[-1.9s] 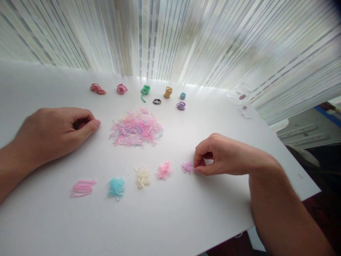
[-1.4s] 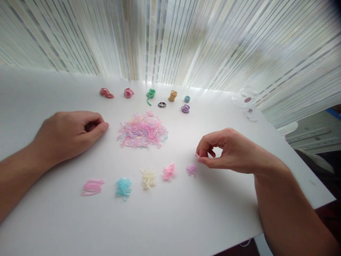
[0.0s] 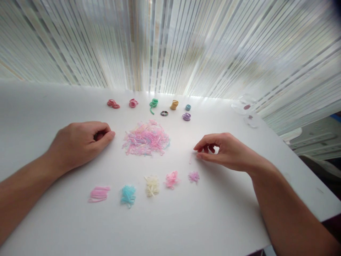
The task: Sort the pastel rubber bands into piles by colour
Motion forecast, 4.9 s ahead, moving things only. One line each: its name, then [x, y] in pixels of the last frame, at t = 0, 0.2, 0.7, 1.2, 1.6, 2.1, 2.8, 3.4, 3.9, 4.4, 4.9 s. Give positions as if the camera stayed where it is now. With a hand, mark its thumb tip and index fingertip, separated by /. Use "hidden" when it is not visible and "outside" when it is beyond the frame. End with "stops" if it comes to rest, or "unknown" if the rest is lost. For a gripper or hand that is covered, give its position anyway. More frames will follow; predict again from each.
lilac-pink rubber band: [190, 160] [190, 160] [191, 159] [190, 156] [188, 155] [191, 154] [180, 176] [142, 192] [103, 202] [101, 204] hidden
left hand: [113, 134]/[105, 140] [112, 133]/[105, 139] [113, 134]/[105, 139] [112, 134]/[104, 140] [112, 134]/[104, 139] [112, 134]/[105, 139] [112, 135]/[107, 140] [114, 136]/[111, 143] [114, 136]/[114, 142] [114, 136]/[114, 142] [113, 136]/[108, 144]
right hand: [198, 156]/[197, 155] [195, 156]/[192, 157] [193, 156]/[193, 159] [193, 155]/[196, 158] [193, 154]/[196, 158] [193, 156]/[196, 160] [184, 175]/[185, 180] [148, 187]/[148, 194] [112, 195]/[111, 200] [108, 200]/[111, 204] [177, 130]/[182, 130]

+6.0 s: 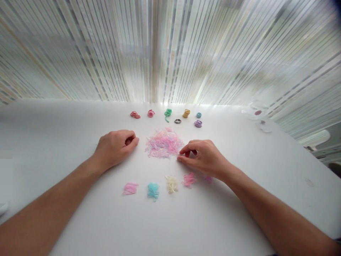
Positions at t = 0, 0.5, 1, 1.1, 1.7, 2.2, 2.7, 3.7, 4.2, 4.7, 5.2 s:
light blue rubber band: hidden hidden [182, 152] [183, 151] [190, 146] [193, 148] [189, 152] [189, 157] [188, 158] [189, 158] [184, 164]
right hand: [180, 157]/[180, 158] [183, 154]/[182, 159] [187, 154]/[187, 159] [189, 153]/[189, 159] [196, 148]/[197, 155] [198, 146]/[198, 149] [197, 153]/[194, 155] [196, 161]/[196, 162] [195, 159]/[194, 162] [195, 158]/[196, 161] [192, 165]/[193, 171]

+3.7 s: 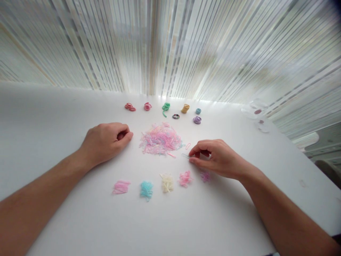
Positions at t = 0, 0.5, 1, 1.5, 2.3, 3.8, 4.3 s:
light blue rubber band: [186, 155] [185, 156] [186, 156] [181, 163] [148, 203] [144, 201] [144, 201]
right hand: [193, 159]/[193, 161] [192, 157]/[191, 160] [192, 156]/[193, 159] [189, 163]/[190, 170] [155, 201]/[156, 209] [167, 191]/[162, 197] [205, 135]/[206, 141]

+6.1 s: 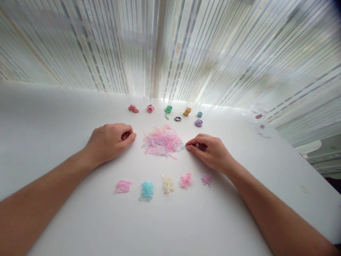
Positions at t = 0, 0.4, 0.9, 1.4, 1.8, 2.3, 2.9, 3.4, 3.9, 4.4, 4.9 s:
light blue rubber band: [182, 147] [182, 147] [185, 146] [184, 149] [183, 151] [182, 154] [166, 182] [161, 192] [146, 204] [146, 201] [145, 200]
right hand: [188, 147]/[186, 148] [187, 147]/[186, 149] [190, 143]/[190, 147] [190, 148]/[189, 152] [190, 150]/[189, 154] [190, 154]/[188, 158] [177, 180]/[174, 186] [171, 189]/[166, 195] [153, 204]/[151, 209] [153, 200]/[151, 204] [155, 202]/[150, 206]

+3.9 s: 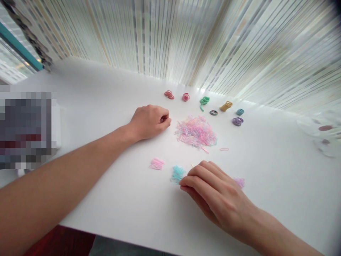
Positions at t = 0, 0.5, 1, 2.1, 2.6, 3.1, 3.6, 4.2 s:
pink rubber band: [224, 149] [224, 149] [224, 149] [224, 149] [220, 148] [210, 147] stops
right hand: [186, 185]/[182, 189] [184, 182]/[180, 184] [186, 184]/[182, 186] [232, 150]/[229, 148] [226, 149]/[225, 153] [215, 149]/[214, 151] [217, 156]/[211, 159] [223, 150]/[216, 154]

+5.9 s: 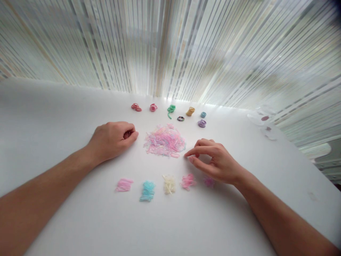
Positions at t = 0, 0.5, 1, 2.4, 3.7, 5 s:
light blue rubber band: hidden [183, 149] [183, 149] [187, 149] [165, 187] [148, 199]
right hand: [192, 158]/[186, 161] [194, 150]/[189, 151] [188, 149]/[185, 149] [193, 148]/[192, 150] [175, 184]/[170, 192] [158, 198]/[156, 201]

